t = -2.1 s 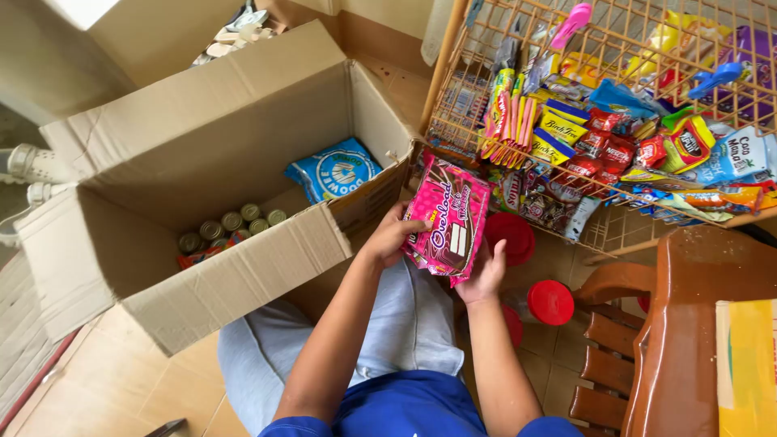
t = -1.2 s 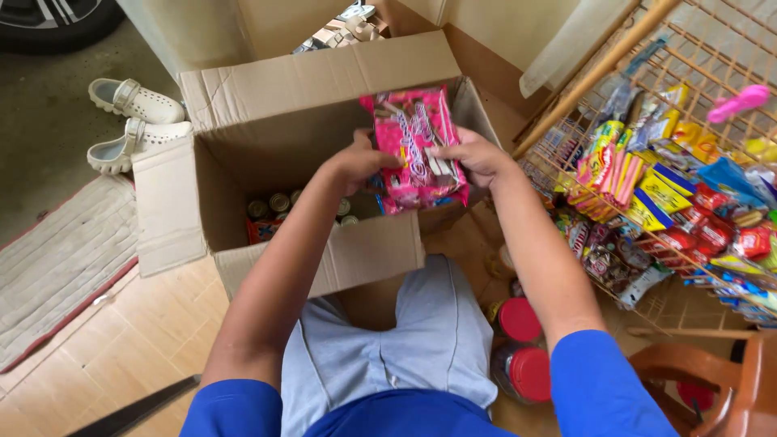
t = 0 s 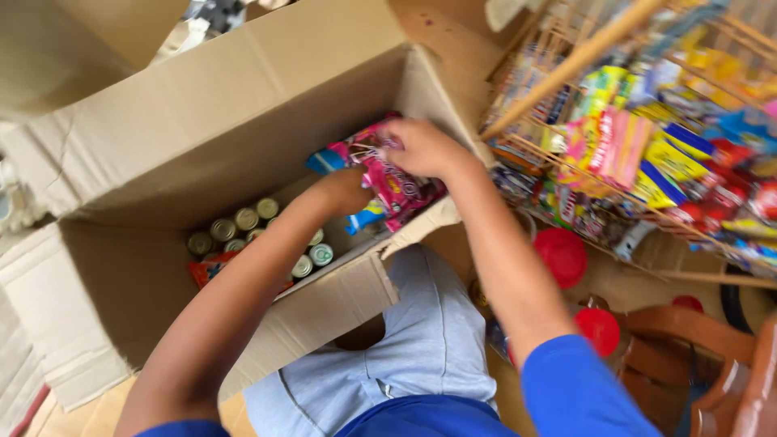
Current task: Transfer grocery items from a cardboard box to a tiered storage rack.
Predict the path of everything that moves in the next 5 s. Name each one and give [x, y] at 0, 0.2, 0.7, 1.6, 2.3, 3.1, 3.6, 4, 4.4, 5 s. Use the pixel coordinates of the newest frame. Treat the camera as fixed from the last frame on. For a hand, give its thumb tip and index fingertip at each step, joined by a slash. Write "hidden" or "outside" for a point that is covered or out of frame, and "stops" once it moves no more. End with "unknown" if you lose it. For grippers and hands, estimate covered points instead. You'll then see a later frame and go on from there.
pink Overload wafer pack: [388, 174] [400, 157] stops
yellow and blue Birch Tree sachet strip: [669, 164] [669, 164] [669, 164] [669, 164] [698, 158] [725, 258] [632, 289] [557, 308] [518, 318] [571, 261]
left hand: [375, 193]/[364, 168] [427, 184]/[420, 170] [582, 287]/[583, 266] [707, 244]/[701, 208] [687, 238]/[713, 197] [689, 237]/[728, 252] [620, 359]/[648, 306] outside/[603, 375] outside/[546, 389] [479, 380]/[473, 335]
right hand: [382, 156]/[382, 139] [475, 159]/[474, 145] [610, 285]/[605, 276] [687, 265]/[717, 247] [723, 201]/[745, 187] outside [749, 431]/[732, 363] [748, 303]/[680, 247] [718, 269]/[678, 231] outside

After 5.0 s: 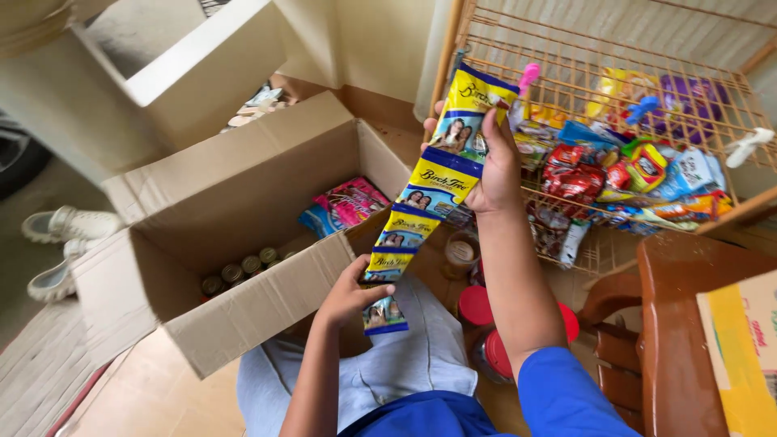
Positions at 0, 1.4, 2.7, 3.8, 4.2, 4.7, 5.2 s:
yellow and blue Birch Tree sachet strip: [431, 200] [256, 56] [216, 82] [206, 210] [202, 225] [251, 280] [251, 279]
left hand: [392, 291]/[387, 266] [170, 147]/[165, 120] [107, 73]/[126, 42] [199, 221]/[194, 218] [174, 229]/[152, 239] [134, 234]/[131, 229] [139, 234]/[135, 230]
right hand: [497, 108]/[458, 92] outside [211, 1]/[214, 8] [196, 181]/[194, 174] [198, 207]/[203, 212] [216, 267]/[218, 270] [226, 272]/[225, 269]

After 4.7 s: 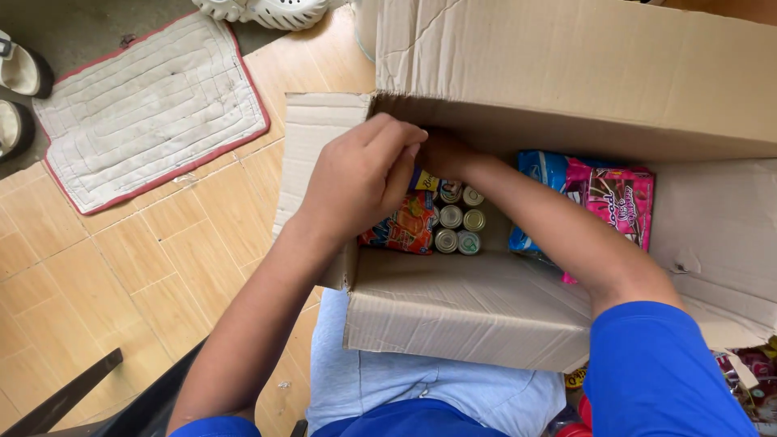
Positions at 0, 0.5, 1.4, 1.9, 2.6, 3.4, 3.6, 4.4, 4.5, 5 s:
left hand: [413, 147]/[416, 138] [413, 142]/[414, 134] [422, 172]/[422, 175] [575, 323]/[576, 299] outside outside outside outside outside outside
right hand: [406, 148]/[403, 146] [417, 170]/[415, 159] [515, 261]/[510, 223] [600, 302]/[608, 281] outside outside outside outside outside outside

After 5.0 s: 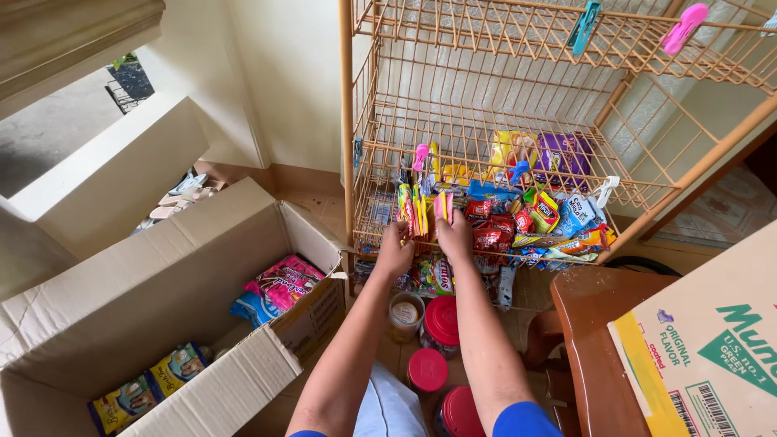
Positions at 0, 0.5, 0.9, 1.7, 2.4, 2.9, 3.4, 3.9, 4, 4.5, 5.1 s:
pink and yellow Star Twin Pack sachet strip: [427, 214] [418, 216] [416, 210] [442, 204] [413, 237] [421, 254] [425, 257] [421, 260] [424, 251] [412, 274] [420, 258]
left hand: [410, 240]/[404, 222] [415, 241]/[406, 219] [407, 251]/[406, 219] [434, 234]/[425, 211] [397, 235]/[413, 224] [414, 277]/[417, 248] [377, 240]/[410, 247] [419, 240]/[424, 226] [423, 248]/[428, 235] [381, 238]/[416, 252] [415, 252]/[423, 237]
right hand: [438, 216]/[442, 216] [413, 223]/[434, 217] [412, 221]/[434, 207] [463, 201]/[456, 202] [453, 281]/[443, 276] [449, 233]/[422, 229] [427, 256]/[422, 235] [459, 262]/[430, 247] [467, 243]/[431, 231] [415, 253]/[411, 231] [466, 248]/[420, 246]

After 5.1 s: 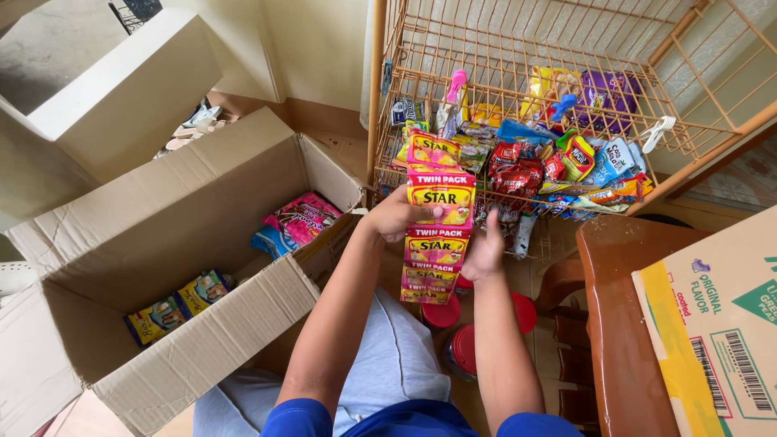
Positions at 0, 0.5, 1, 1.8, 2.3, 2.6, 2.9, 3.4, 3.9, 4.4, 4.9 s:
pink and yellow Star Twin Pack sachet strip: [437, 218] [437, 227] [437, 234] [411, 241] [419, 242] [401, 232] [408, 250] [424, 244] [404, 239] [415, 230] [418, 238]
left hand: [440, 211]/[449, 195] [414, 232]/[445, 223] [443, 215]/[453, 208] [409, 211]/[416, 200] [389, 226]/[416, 231] [395, 201]/[406, 197] [412, 232]/[422, 224] [422, 236]/[429, 227] [399, 204]/[390, 199] [412, 230]/[400, 204] [383, 202]/[416, 211]
right hand: [496, 209]/[443, 205] [450, 208]/[444, 191] [492, 209]/[450, 202] [438, 252]/[414, 236] [436, 220]/[432, 215] [439, 237]/[414, 232] [466, 202]/[408, 216] [448, 210]/[448, 199] [452, 207]/[414, 203] [432, 207]/[434, 198] [424, 230]/[431, 215]

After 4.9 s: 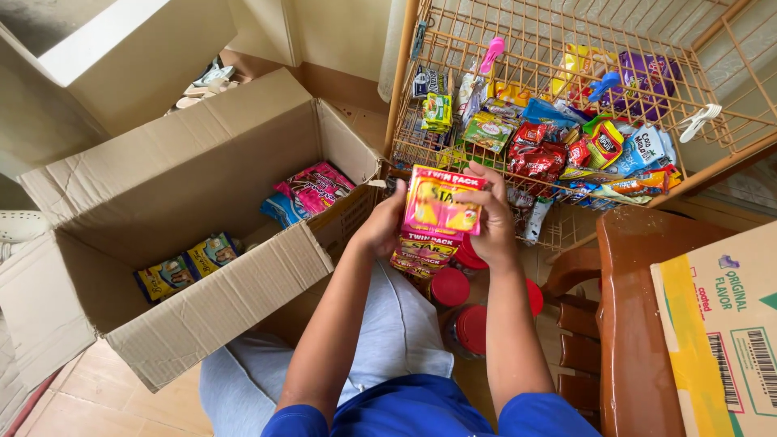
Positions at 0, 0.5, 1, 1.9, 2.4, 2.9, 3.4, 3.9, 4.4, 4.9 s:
pink and yellow Star Twin Pack sachet strip: [437, 222] [426, 221] [431, 219] [430, 219] [441, 205] [458, 204] [468, 203] [440, 220] [439, 224] [434, 209]
left hand: [403, 182]/[436, 193] [424, 212]/[428, 190] [432, 228]/[434, 189] [407, 207]/[418, 182] [444, 233]/[440, 199] [429, 259]/[436, 215] [409, 244]/[417, 233] [425, 183]/[426, 179] [437, 188]/[434, 190] [432, 200]/[427, 189]
right hand: [446, 215]/[456, 199] [455, 235]/[444, 218] [449, 212]/[459, 190] [473, 201]/[485, 195] [451, 153]/[467, 148] [491, 142]/[506, 139] [511, 128]/[520, 124] [465, 176]/[473, 175] [465, 178]/[475, 183] [479, 172]/[482, 161]

